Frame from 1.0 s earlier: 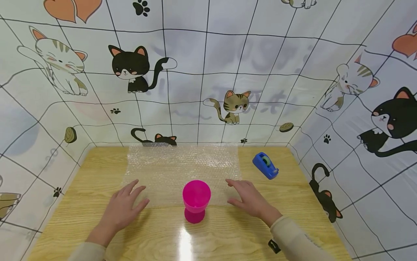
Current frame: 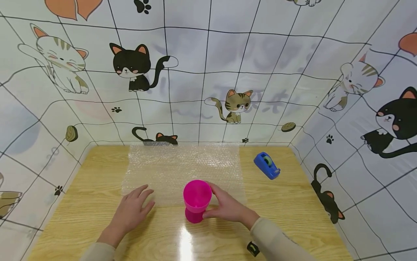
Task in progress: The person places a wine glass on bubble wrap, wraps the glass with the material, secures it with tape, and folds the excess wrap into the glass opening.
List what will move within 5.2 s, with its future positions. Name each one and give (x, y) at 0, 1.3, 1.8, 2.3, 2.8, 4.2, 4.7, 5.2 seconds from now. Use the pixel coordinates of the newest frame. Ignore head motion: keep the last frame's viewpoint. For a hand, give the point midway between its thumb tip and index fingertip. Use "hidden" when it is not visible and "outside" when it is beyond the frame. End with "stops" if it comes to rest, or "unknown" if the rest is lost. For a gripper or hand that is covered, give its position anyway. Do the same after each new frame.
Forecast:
pink plastic wine glass: (197, 202) (196, 201) (195, 198) (197, 198) (199, 197) (203, 197) stops
clear bubble wrap sheet: (184, 174) (184, 174) (184, 174) (184, 174) (185, 174) (193, 180) (197, 183) (203, 186)
left hand: (156, 197) (149, 194) (140, 191) (140, 193) (142, 195) (149, 204) (154, 207) (158, 211)
right hand: (202, 199) (197, 196) (197, 191) (199, 188) (201, 188) (206, 185) stops

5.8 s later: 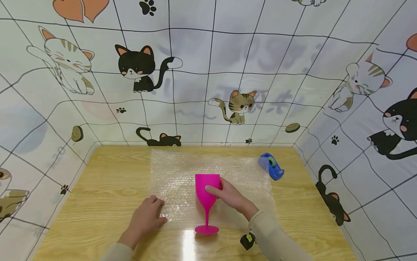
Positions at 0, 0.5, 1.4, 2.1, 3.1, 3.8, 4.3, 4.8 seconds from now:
pink plastic wine glass: (207, 199) (204, 197) (203, 201) (200, 201) (188, 203) (187, 205) (186, 205) (184, 206)
clear bubble wrap sheet: (211, 188) (217, 189) (225, 193) (227, 198) stops
left hand: (168, 213) (175, 215) (180, 217) (178, 216) (180, 216) (176, 214) stops
right hand: (210, 185) (207, 183) (205, 187) (201, 188) (189, 192) (188, 195) stops

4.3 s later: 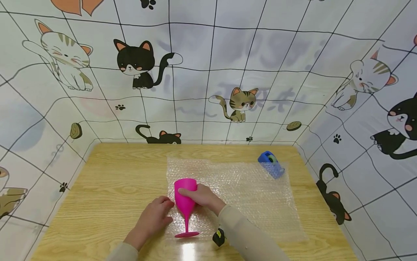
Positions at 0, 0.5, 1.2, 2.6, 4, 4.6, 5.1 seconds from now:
left hand: (175, 212) (175, 211) (175, 210) (174, 213) (171, 201) (170, 195) (171, 192)

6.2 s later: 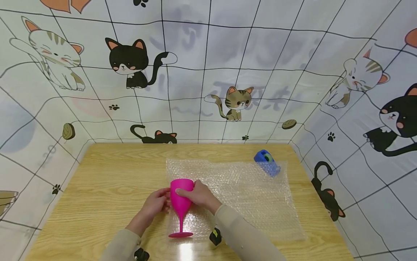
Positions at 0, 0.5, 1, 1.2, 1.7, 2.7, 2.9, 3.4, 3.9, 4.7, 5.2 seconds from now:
pink plastic wine glass: (181, 204) (181, 203) (179, 202) (180, 202) (182, 203) (186, 202) (187, 202) (188, 202) (190, 201) (192, 201) (194, 202)
left hand: (171, 194) (171, 193) (170, 193) (170, 192) (173, 190) (180, 187) (181, 187) (182, 186) (185, 186) (188, 185) (192, 185)
right hand: (187, 190) (186, 190) (185, 191) (188, 191) (191, 190) (196, 190) (196, 189) (198, 190) stops

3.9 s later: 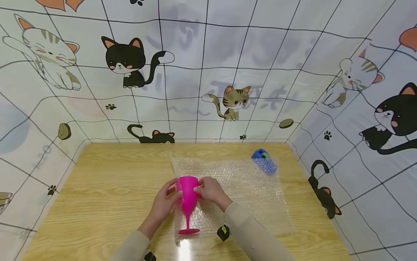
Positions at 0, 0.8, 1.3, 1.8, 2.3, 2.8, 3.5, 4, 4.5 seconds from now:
left hand: (183, 185) (186, 185) (190, 185) (189, 185) (193, 185) (193, 184) (184, 188) stops

